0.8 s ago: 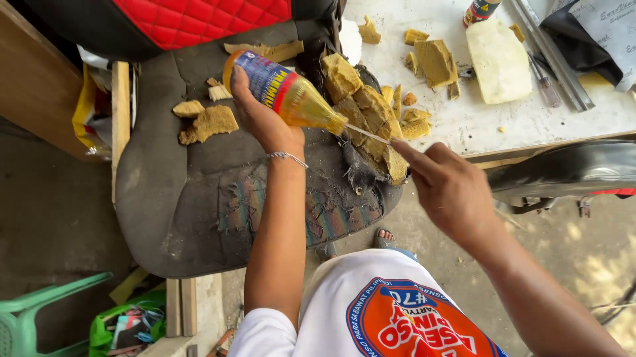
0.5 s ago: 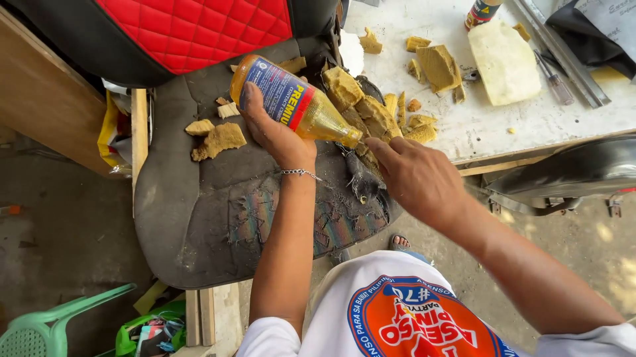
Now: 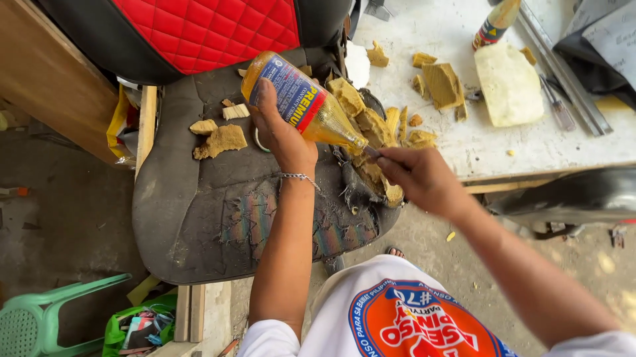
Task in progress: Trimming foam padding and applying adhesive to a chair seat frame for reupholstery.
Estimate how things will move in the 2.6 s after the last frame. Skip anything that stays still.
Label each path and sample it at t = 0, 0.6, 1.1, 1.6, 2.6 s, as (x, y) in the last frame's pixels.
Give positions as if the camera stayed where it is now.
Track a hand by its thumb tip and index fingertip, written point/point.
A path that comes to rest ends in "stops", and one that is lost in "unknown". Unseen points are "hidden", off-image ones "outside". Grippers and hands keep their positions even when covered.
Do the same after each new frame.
glass contact cement bottle with blue and red Premium label: (297, 101) (291, 116) (244, 155) (262, 122) (301, 116)
thin metal glue spreader blade: (373, 153) (406, 171) (411, 182) (415, 191) (385, 154)
left hand: (260, 94)/(260, 84) (263, 111)/(263, 100) (211, 161)/(214, 141) (233, 121)/(216, 126) (265, 109)/(267, 93)
right hand: (381, 163)/(369, 161) (417, 178)/(408, 192) (403, 126)/(394, 116) (464, 215)/(443, 191) (410, 180)/(395, 154)

